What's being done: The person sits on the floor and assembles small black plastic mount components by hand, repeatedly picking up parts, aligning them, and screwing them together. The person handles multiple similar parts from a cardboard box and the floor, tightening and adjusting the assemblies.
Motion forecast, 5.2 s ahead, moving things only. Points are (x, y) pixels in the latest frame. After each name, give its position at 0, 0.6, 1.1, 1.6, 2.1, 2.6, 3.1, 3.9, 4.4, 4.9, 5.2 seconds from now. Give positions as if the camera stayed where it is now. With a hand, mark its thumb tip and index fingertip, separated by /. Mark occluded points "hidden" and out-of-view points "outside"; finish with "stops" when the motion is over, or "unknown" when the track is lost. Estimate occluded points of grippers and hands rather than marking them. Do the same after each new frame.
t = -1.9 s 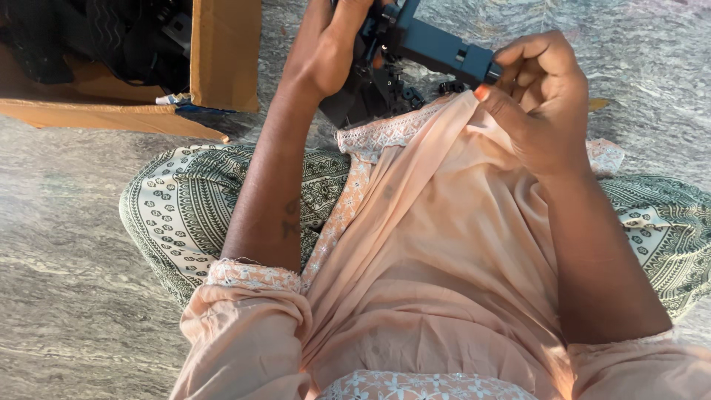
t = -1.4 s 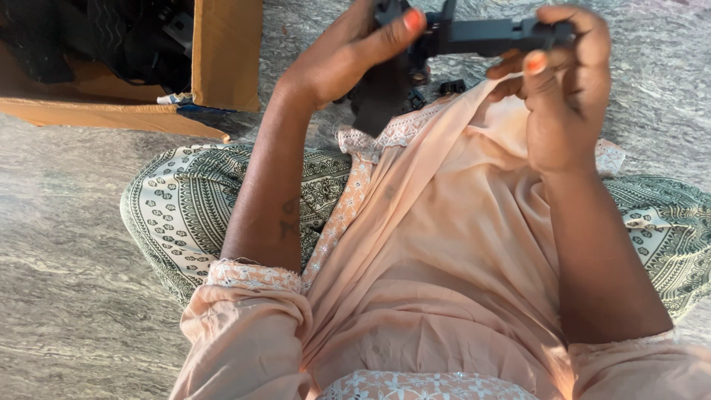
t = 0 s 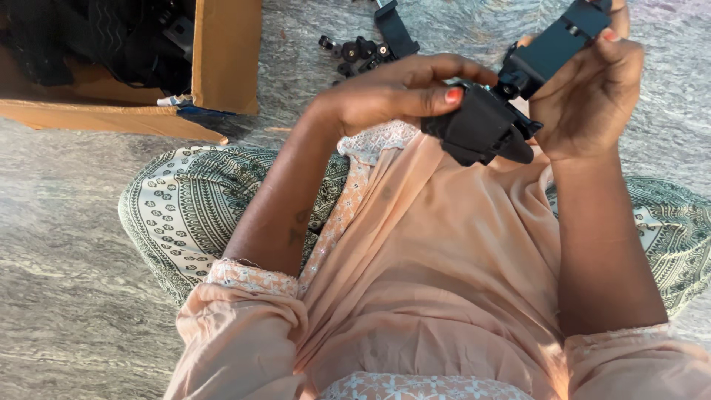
black phone clamp with strap mount: (520, 80) (527, 116) (494, 107) (451, 77) (427, 68) (446, 71) (453, 72) (453, 76) (452, 76) (471, 101) (469, 100)
left hand: (459, 105)/(493, 76) (456, 168)/(490, 93) (470, 123)/(479, 110) (428, 96)/(457, 92) (415, 82)/(432, 67) (421, 93)/(436, 76) (435, 87)/(439, 48) (434, 93)/(445, 66) (444, 93)/(441, 59) (423, 57)/(412, 5) (428, 57)/(425, 12)
right hand: (607, 36)/(593, 14) (585, 47)/(564, 37) (560, 39)/(537, 15) (519, 55)/(507, 5) (468, 104)/(471, 75) (477, 71)/(471, 58) (487, 70)/(470, 76) (474, 85)/(471, 77) (475, 87)/(465, 67) (503, 82)/(442, 84) (508, 73)/(430, 87)

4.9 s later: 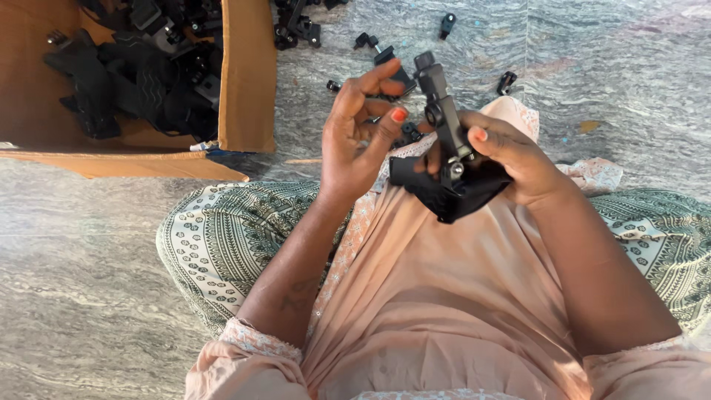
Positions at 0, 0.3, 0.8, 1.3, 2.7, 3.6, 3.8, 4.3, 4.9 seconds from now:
black phone clamp with strap mount: (453, 147) (451, 146) (449, 145) (434, 143) (417, 137) stops
left hand: (404, 111)/(391, 66) (409, 112)/(403, 73) (421, 128)/(400, 68) (419, 126)/(400, 93) (380, 99)/(375, 63) (382, 98)/(361, 64) (382, 94)/(359, 62) (390, 97)/(366, 65) (389, 95)/(366, 59)
right hand: (478, 132)/(427, 129) (482, 123)/(417, 132) (481, 124)/(427, 132) (446, 149)/(426, 116) (413, 168)/(425, 121) stops

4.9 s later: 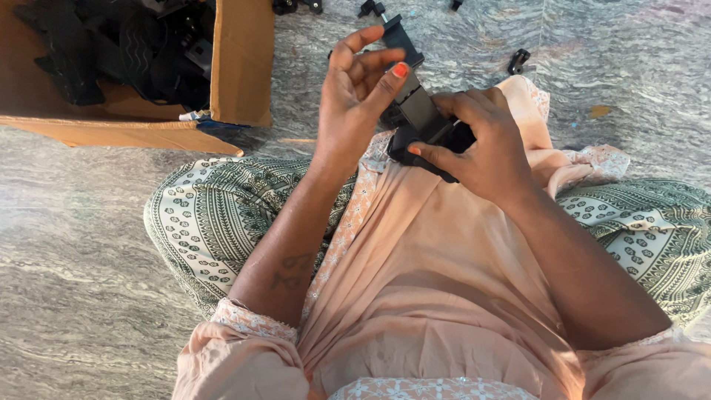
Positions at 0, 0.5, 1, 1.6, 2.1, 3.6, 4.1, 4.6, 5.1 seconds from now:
black phone clamp with strap mount: (424, 118) (432, 109) (429, 134) (483, 46) (410, 79) (400, 80) (386, 61) stops
left hand: (399, 72)/(375, 32) (402, 89)/(380, 34) (433, 119)/(442, 115) (406, 115)/(411, 111) (398, 80)/(424, 38) (398, 88)/(420, 47) (365, 65)/(381, 9) (375, 69)/(392, 11) (374, 68)/(391, 12)
right hand: (415, 151)/(434, 101) (422, 138)/(445, 95) (470, 112)/(476, 68) (564, 55)/(571, 49) (482, 78)/(506, 33) (366, 128)/(435, 34) (474, 66)/(480, 37) (476, 70)/(471, 67) (490, 57)/(466, 82)

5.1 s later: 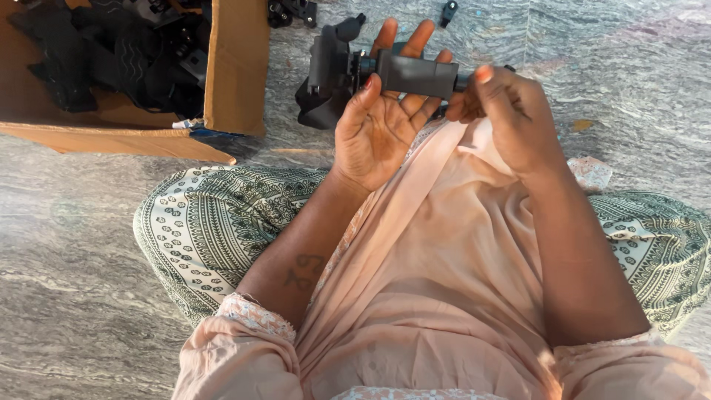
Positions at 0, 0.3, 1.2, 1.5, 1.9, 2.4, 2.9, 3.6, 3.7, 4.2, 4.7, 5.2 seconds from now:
right hand: (480, 73)/(458, 96) (467, 91)/(463, 79) (467, 88)/(456, 90) (488, 75)/(466, 85) (485, 74)/(464, 96) (482, 72)/(461, 97) (475, 80)/(459, 95) (440, 106)/(427, 74) (460, 86)/(463, 60) (473, 84)/(465, 85) (478, 78)/(468, 75) (483, 73)/(461, 90)

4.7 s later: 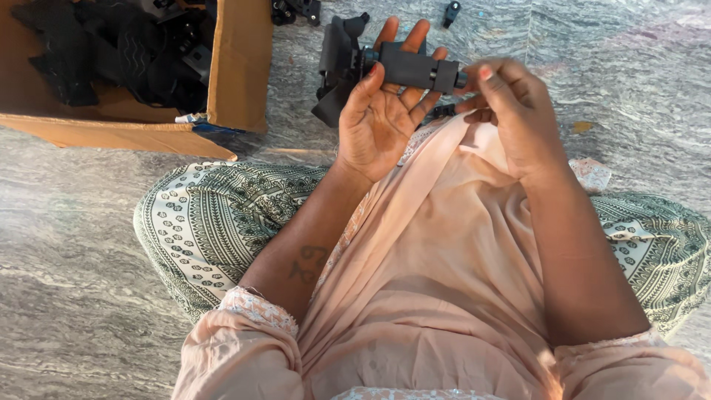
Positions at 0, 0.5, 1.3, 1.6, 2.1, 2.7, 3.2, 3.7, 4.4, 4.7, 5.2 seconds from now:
right hand: (479, 79)/(469, 76) (484, 74)/(462, 91) (484, 73)/(467, 81) (481, 77)/(475, 76) (483, 74)/(469, 80) (473, 82)/(472, 84) (483, 75)/(477, 84) (481, 83)/(476, 76) (474, 81)/(470, 79) (484, 73)/(465, 86) (479, 74)/(471, 80)

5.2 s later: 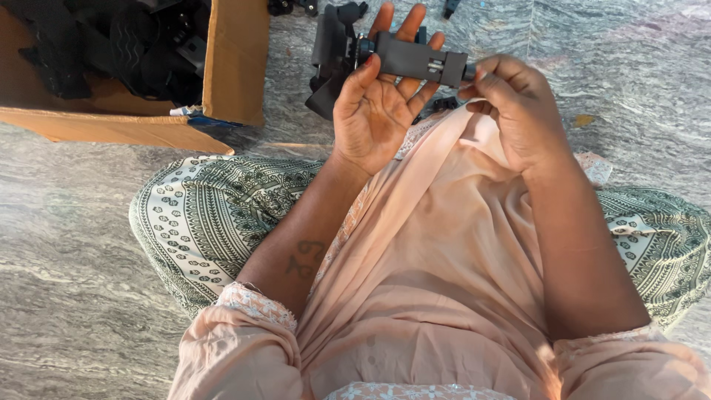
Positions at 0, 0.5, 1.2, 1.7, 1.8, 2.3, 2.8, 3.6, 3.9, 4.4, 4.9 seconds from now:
left hand: (371, 64)/(384, 15) (374, 64)/(387, 13) (374, 64)/(387, 15) (373, 63)/(388, 15) (373, 63)/(388, 15) (372, 62)/(387, 14) (372, 62)/(387, 14) (372, 61)/(387, 14) (368, 59)/(386, 13) (356, 56)/(382, 18) (406, 68)/(399, 18)
right hand: (479, 68)/(471, 74) (478, 77)/(484, 62) (483, 70)/(470, 80) (483, 69)/(477, 71) (476, 77)/(479, 69) (479, 74)/(470, 80) (486, 65)/(469, 86) (476, 76)/(475, 66) (470, 85)/(480, 62) (486, 83)/(483, 60) (467, 88)/(451, 79)

